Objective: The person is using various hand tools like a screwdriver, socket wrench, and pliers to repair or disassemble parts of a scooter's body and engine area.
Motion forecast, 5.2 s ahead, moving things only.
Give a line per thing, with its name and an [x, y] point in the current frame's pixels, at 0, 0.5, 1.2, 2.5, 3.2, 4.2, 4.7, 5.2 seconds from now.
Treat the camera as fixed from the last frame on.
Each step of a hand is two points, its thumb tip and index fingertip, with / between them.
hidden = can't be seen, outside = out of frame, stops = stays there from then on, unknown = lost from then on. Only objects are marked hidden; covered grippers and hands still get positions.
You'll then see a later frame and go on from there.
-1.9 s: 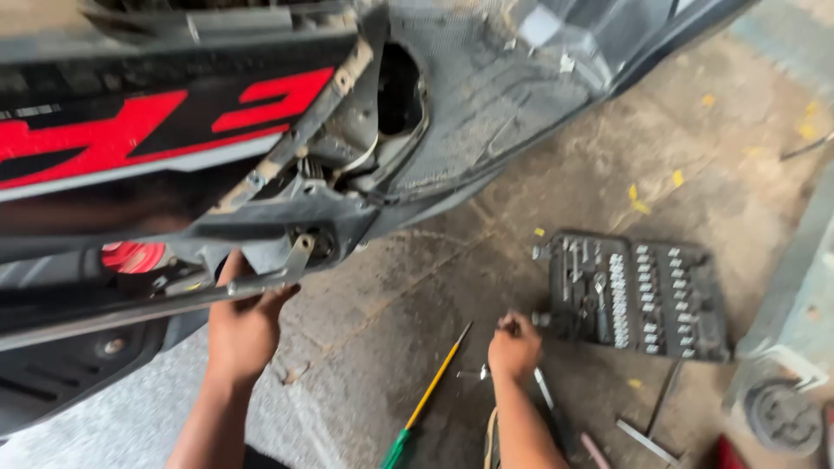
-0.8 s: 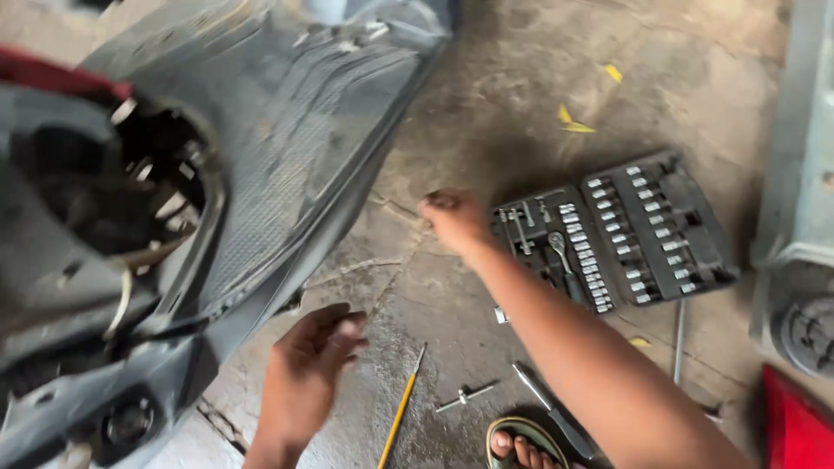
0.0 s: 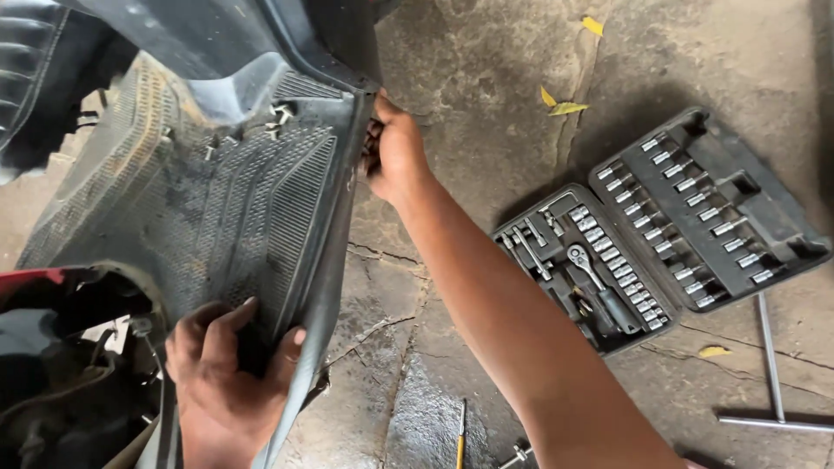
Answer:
yellow screwdriver with green handle: [461, 447] [461, 447] [441, 466] [429, 256] [427, 255] [446, 228] [436, 231] [443, 204]
left hand: [309, 336]/[248, 308] [308, 342]/[249, 308] [300, 301]/[250, 269] [307, 257]/[235, 261] [310, 246]/[247, 257] [318, 242]/[256, 252] [298, 234]/[242, 251] [289, 229]/[258, 252]
right hand: [382, 88]/[364, 110] [381, 104]/[369, 109] outside [488, 291]/[476, 276] [484, 292]/[472, 276] [523, 261]/[499, 265] [515, 249]/[497, 252] [514, 257]/[517, 248]

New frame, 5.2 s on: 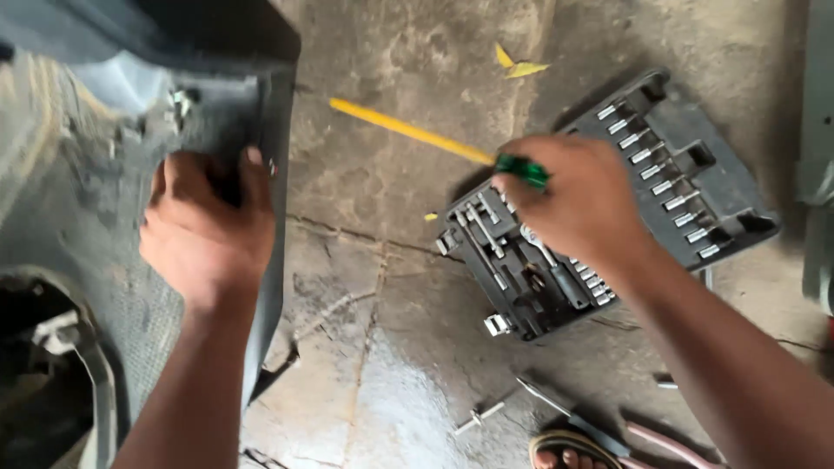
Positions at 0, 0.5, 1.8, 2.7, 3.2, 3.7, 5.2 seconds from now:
yellow screwdriver with green handle: [427, 137] [380, 186] [340, 141] [328, 151] [317, 172] [169, 248] [264, 354]
left hand: [252, 155]/[220, 182] [373, 80]/[387, 82] [378, 47]/[396, 67] [391, 29]/[413, 54] [394, 45]/[411, 52] [352, 38]/[359, 20] [358, 56]/[384, 53]
right hand: [500, 177]/[504, 168] [507, 170]/[530, 130] [453, 127]/[475, 131] [468, 126]/[490, 104] [477, 143]/[500, 109] [461, 136]/[488, 115] [497, 274]/[509, 273]

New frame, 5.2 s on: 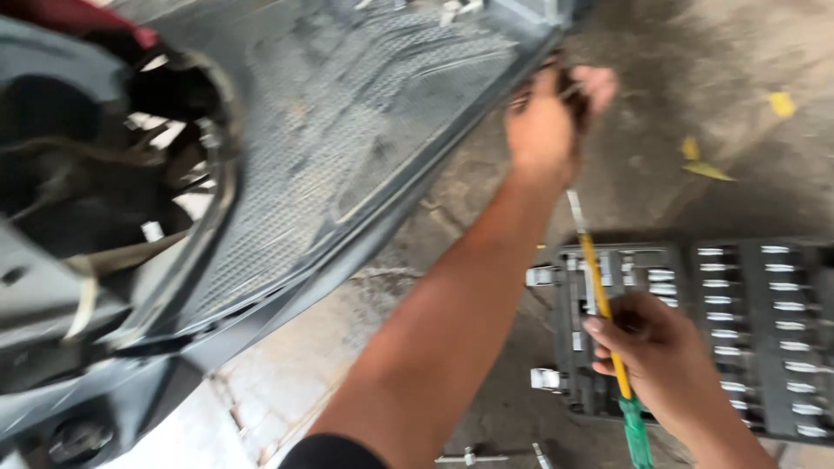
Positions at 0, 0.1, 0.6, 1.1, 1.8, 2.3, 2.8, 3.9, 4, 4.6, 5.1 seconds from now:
yellow screwdriver with green handle: [609, 326] [591, 325] [458, 379] [425, 424] stops
long dark grey plastic side panel: [215, 349] [215, 349] [215, 349] [215, 349] [235, 338] [239, 341] [242, 343] [260, 362] [274, 355] [270, 351] [262, 352]
left hand: [551, 62]/[577, 72] [543, 57]/[567, 70] [321, 32]/[359, 60] outside outside outside outside/[67, 453] [161, 462]/[157, 440] outside/[162, 451] outside/[71, 466] outside
right hand: [593, 324]/[597, 327] [574, 334]/[577, 340] [454, 392]/[465, 366] [418, 349]/[442, 371] [435, 173]/[377, 156] [437, 167]/[399, 146] [443, 168]/[406, 147] [476, 142]/[430, 128] [467, 144]/[416, 126] [448, 150]/[393, 120] [435, 152]/[370, 125]

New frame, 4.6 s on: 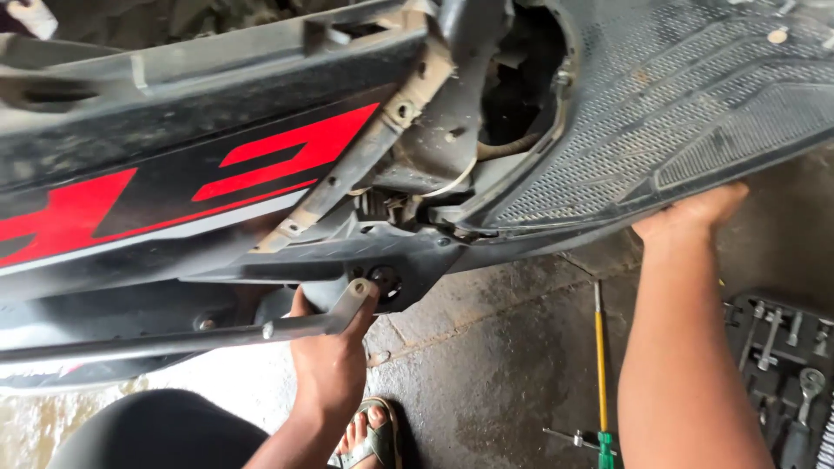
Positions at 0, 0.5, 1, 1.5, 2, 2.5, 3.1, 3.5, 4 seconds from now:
long dark grey plastic side panel: [463, 257] [452, 257] [446, 255] [448, 249] [430, 252] [423, 271] [447, 245] [464, 251] [428, 251]
left hand: [369, 287]/[342, 274] [360, 295]/[320, 273] [345, 284]/[306, 255] [345, 287]/[302, 260] [227, 299]/[242, 252] [206, 272]/[246, 246] [241, 279]/[262, 248] [233, 289]/[263, 248] [274, 304]/[279, 284]
right hand: [737, 149]/[689, 103] [730, 146]/[667, 99] [728, 144]/[665, 97] [704, 141]/[653, 100] [623, 164]/[616, 131] [213, 247]/[240, 238] [327, 219]/[335, 212] [326, 235]/[342, 226] [535, 190]/[545, 187]

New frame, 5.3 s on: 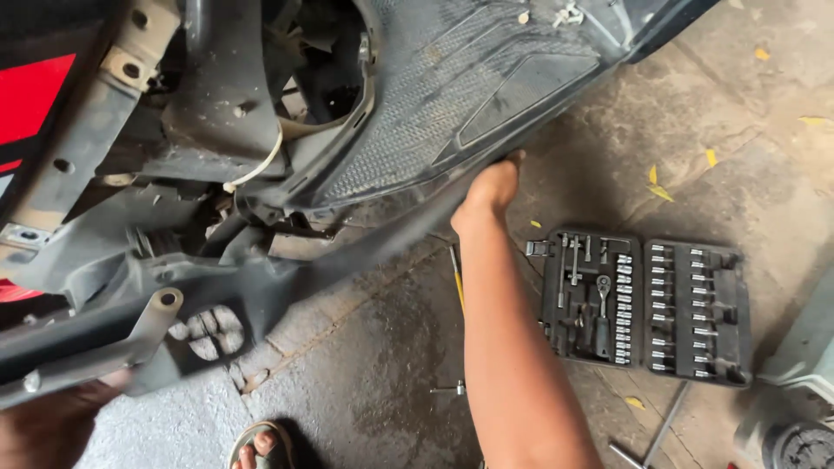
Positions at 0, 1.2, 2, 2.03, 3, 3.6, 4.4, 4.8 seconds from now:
long dark grey plastic side panel: [306, 278] [660, 209] outside outside hidden hidden hidden hidden
right hand: [523, 152]/[488, 139] [633, 237]/[602, 243] outside outside [410, 340]/[396, 293] [262, 265]/[262, 286] [225, 347]/[212, 372] [175, 399]/[216, 404]

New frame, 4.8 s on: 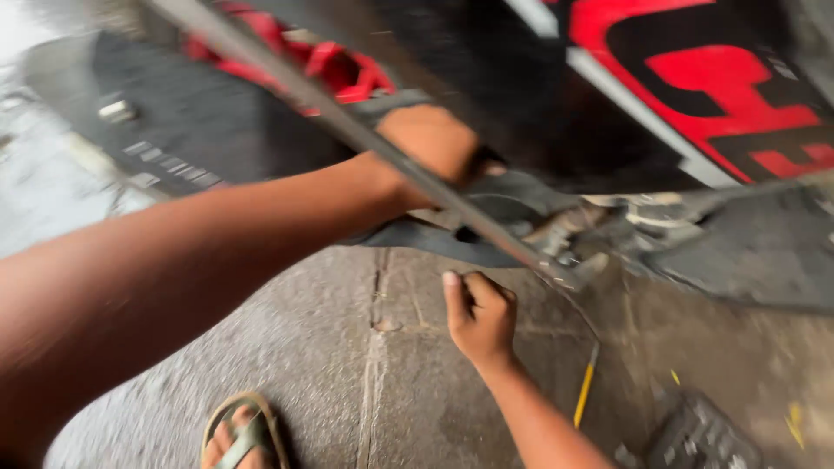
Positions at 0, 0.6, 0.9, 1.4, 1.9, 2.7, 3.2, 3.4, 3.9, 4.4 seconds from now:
yellow screwdriver with green handle: [584, 393] [615, 426] [604, 447] [504, 386] [487, 392] [505, 411] [521, 408] [529, 415] [546, 451] [518, 425]
left hand: [493, 173]/[459, 161] [538, 183]/[535, 166] [537, 199]/[534, 187] [523, 157]/[520, 135] [535, 149]/[531, 144] [525, 178]/[545, 174] [518, 188]/[546, 179] [529, 194]/[555, 185] [548, 241]/[563, 204] [540, 241]/[560, 180]
right hand: [456, 274]/[467, 299] [597, 445]/[611, 452] outside outside/[490, 426] [458, 453]/[487, 400] outside/[510, 413] [489, 467]/[509, 411] outside/[505, 413] outside/[524, 422] outside/[510, 412]

